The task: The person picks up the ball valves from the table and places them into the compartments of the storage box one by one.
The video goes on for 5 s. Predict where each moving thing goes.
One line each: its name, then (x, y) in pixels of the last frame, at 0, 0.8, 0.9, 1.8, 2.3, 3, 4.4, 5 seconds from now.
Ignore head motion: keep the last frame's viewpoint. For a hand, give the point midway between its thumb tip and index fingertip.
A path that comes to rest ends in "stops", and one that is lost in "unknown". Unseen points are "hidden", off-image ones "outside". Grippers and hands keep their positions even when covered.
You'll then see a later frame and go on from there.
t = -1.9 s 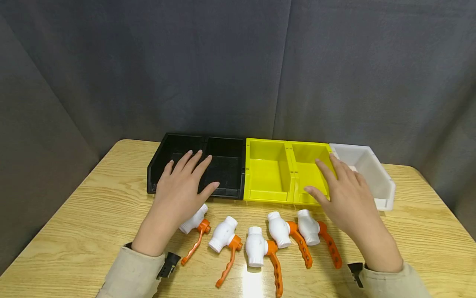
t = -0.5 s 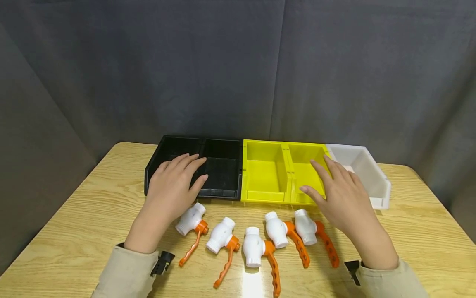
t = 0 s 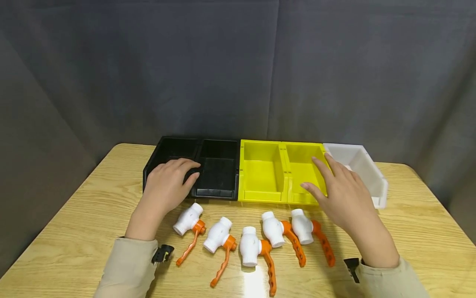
white ball valve with orange handle: (305, 227) (305, 227) (305, 227) (305, 227) (305, 227) (305, 227) (306, 229) (315, 224)
left hand: (203, 169) (187, 177) (186, 179) (185, 187) stops
right hand: (305, 171) (307, 172) (306, 172) (301, 177) (297, 188) (294, 211) (295, 227) (303, 223)

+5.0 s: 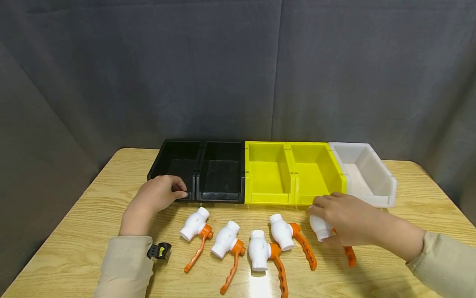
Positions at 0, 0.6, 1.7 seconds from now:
white ball valve with orange handle: (324, 226) (343, 214) (371, 184)
right hand: (312, 224) (329, 213) (355, 189)

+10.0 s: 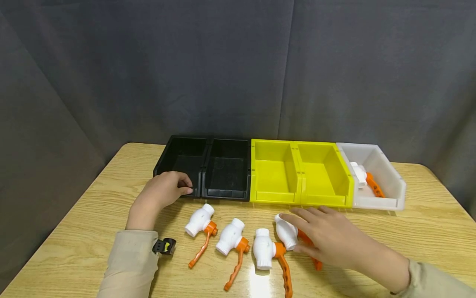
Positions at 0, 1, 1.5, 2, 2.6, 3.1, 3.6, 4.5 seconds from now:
white ball valve with orange handle: (289, 232) (290, 232) (290, 232) (291, 232) (293, 234) (303, 233) (313, 231) (329, 211)
right hand: (283, 227) (279, 229) (279, 229) (279, 230) (282, 230) (291, 230) (300, 228) (317, 209)

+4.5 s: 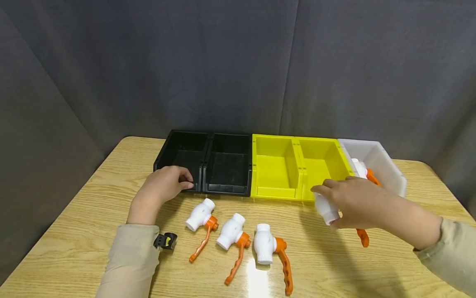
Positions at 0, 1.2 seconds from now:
white ball valve with orange handle: (330, 208) (330, 169)
right hand: (318, 206) (316, 170)

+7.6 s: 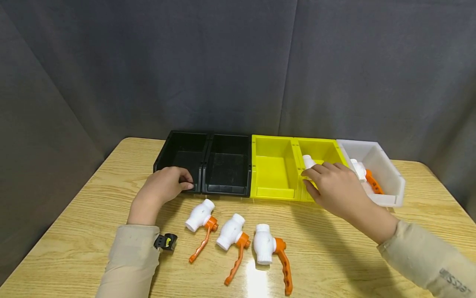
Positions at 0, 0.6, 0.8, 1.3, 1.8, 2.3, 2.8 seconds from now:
right hand: (303, 177) (289, 192) (285, 197) (275, 209) (267, 221) (261, 230) (257, 237)

